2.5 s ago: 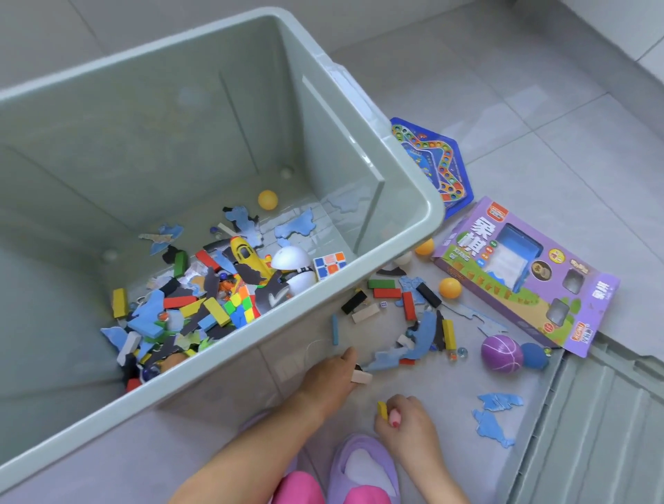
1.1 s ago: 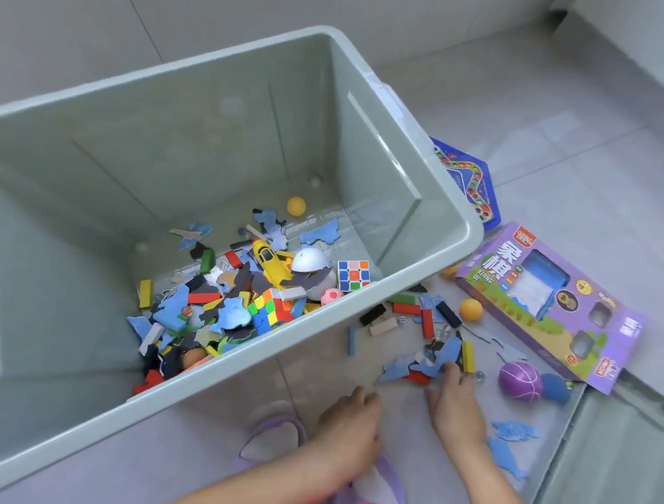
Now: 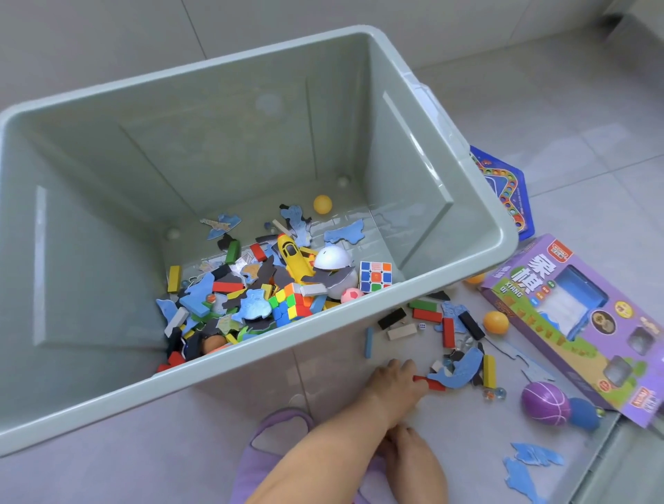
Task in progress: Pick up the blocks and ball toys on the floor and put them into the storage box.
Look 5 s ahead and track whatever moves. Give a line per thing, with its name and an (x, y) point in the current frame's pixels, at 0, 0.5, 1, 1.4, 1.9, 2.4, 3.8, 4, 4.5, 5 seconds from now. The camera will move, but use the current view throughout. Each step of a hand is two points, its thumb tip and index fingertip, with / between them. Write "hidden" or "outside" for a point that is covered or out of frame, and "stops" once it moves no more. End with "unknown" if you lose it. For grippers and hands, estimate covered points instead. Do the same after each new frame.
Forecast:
blue block: (367, 343) (367, 343) (367, 343) (367, 343) hidden hidden hidden hidden (401, 405) (289, 365)
red block: (431, 383) (431, 383) (409, 396) (416, 382) (270, 241) (253, 296) stops
white block: hidden (408, 390) (396, 390) (387, 396) (202, 258) (233, 327) stops
black animal puzzle piece: hidden hidden (472, 419) (472, 419) (472, 419) (472, 419) (439, 435) (442, 438) (432, 443) (414, 324)
left hand: (404, 385)/(411, 378) (385, 383)/(393, 368) (383, 392)/(381, 374) (378, 403)/(371, 392) (212, 275)/(190, 245) (377, 389)/(393, 346) (406, 409)/(416, 396) (420, 413)/(427, 406) (400, 435)/(399, 427) (255, 422)/(253, 401)
right hand: (381, 441)/(383, 433) (441, 410)/(442, 389) (404, 424)/(415, 414) (412, 401)/(419, 397) (264, 251)/(282, 247) (466, 385)/(499, 377) (428, 426)/(445, 417) (429, 454)/(451, 434) (414, 453)/(422, 443) (381, 340)/(368, 318)

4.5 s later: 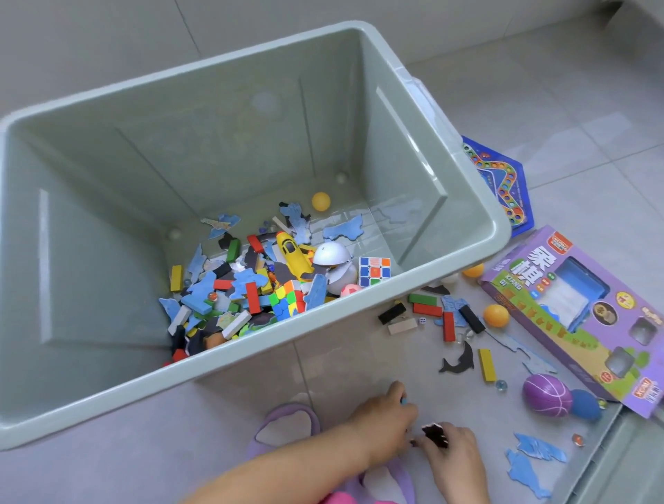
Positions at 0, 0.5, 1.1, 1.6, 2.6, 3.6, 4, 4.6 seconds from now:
purple mini basketball: (547, 396) (547, 396) (547, 396) (517, 387) (323, 261) stops
blue block: (403, 399) (294, 359) (264, 277) (247, 232) stops
white block: (403, 325) (403, 325) (403, 325) (386, 312) (288, 235) hidden hidden hidden
black animal puzzle piece: (435, 435) (413, 318) (262, 210) stops
left hand: (400, 428)/(399, 419) (247, 410)/(244, 389) (453, 425)/(460, 385) (406, 324)/(419, 307) (290, 262)/(275, 247) (372, 360)/(377, 364) (386, 382)/(387, 380) (381, 380)/(383, 374)
right hand: (415, 445)/(422, 435) (369, 330)/(355, 309) (555, 412)/(593, 386) (498, 387)/(513, 369) (471, 214)/(499, 161) (595, 426)/(606, 427) (580, 462)/(596, 451) (598, 418)/(583, 403)

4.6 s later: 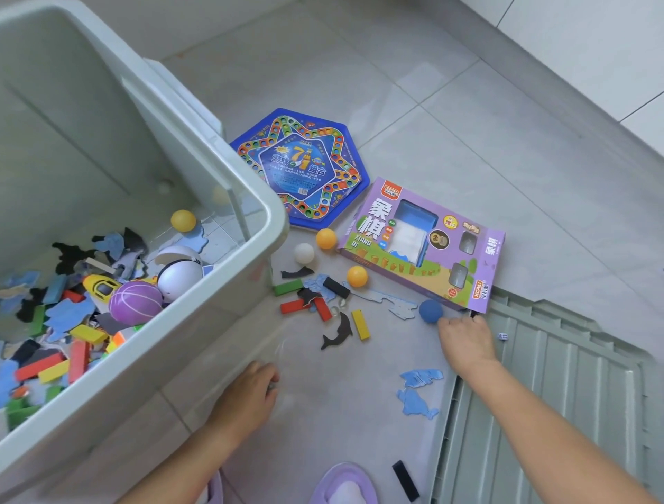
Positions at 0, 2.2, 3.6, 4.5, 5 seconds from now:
blue ball: (431, 311) (431, 311) (340, 346) (67, 325) (176, 286)
yellow block: (360, 324) (360, 324) (354, 320) (235, 251) (149, 201)
black dolphin puzzle piece: (340, 333) (340, 333) (334, 367) hidden hidden
red block: (293, 306) (293, 306) (265, 379) outside hidden

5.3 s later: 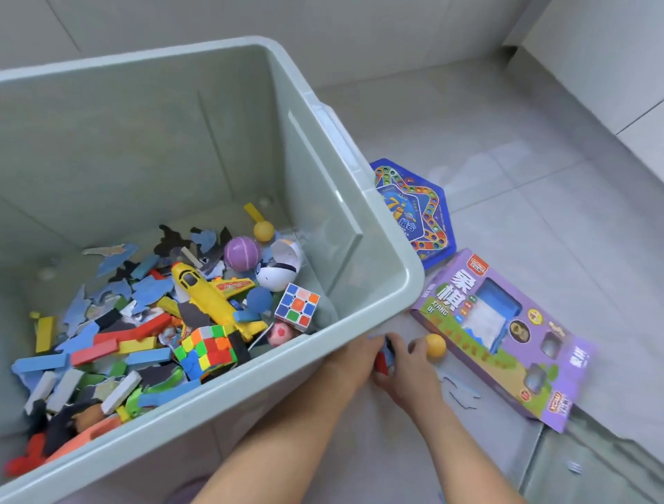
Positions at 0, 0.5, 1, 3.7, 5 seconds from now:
orange ping-pong ball: (435, 346) (435, 346) (435, 346) (378, 402) outside
red block: (381, 363) (362, 408) (329, 446) (199, 320) (199, 320)
black block: hidden (383, 399) (353, 440) hidden hidden
blue animal puzzle piece: (388, 353) (362, 388) (342, 429) (342, 429) (270, 496)
left hand: (374, 348)/(380, 330) (340, 392)/(346, 383) (294, 448)/(298, 440) (302, 400)/(310, 392) outside/(282, 469)
right hand: (370, 372)/(388, 332) (355, 421)/(363, 401) (338, 491)/(334, 454) (362, 412)/(378, 390) (292, 496)/(322, 416)

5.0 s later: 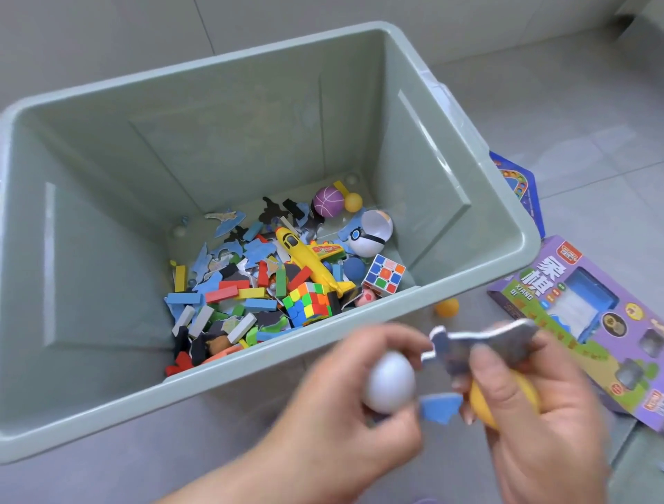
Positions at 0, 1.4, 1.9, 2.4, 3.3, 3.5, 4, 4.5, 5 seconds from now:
orange ping-pong ball: (504, 399) (324, 218) stops
orange ping-pong ball: (447, 307) hidden hidden (357, 257) (331, 203) stops
orange ping-pong ball: hidden hidden hidden hidden (456, 266) (449, 293) (354, 234) hidden hidden
white ping-pong ball: (389, 381) hidden (225, 278) stops
long gray-blue puzzle piece: (530, 388) (530, 388) (530, 388) (530, 388) (530, 388) (530, 388) (530, 388) (530, 388) (534, 447)

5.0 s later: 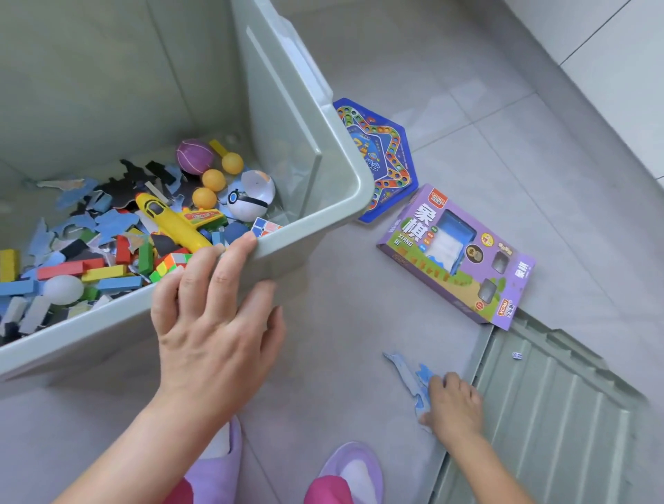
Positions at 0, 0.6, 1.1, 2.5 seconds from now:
blue fish puzzle piece: (424, 376) (369, 384) hidden hidden
blue dolphin puzzle piece: (422, 401) (365, 403) hidden hidden
long gray-blue puzzle piece: (407, 377) (355, 412) hidden hidden
left hand: (265, 298)/(257, 294) (332, 403)/(341, 365) (303, 413)/(301, 412) (368, 392)/(375, 341)
right hand: (419, 411)/(432, 385) (362, 414)/(377, 383) (312, 414)/(324, 398) (461, 417)/(456, 389)

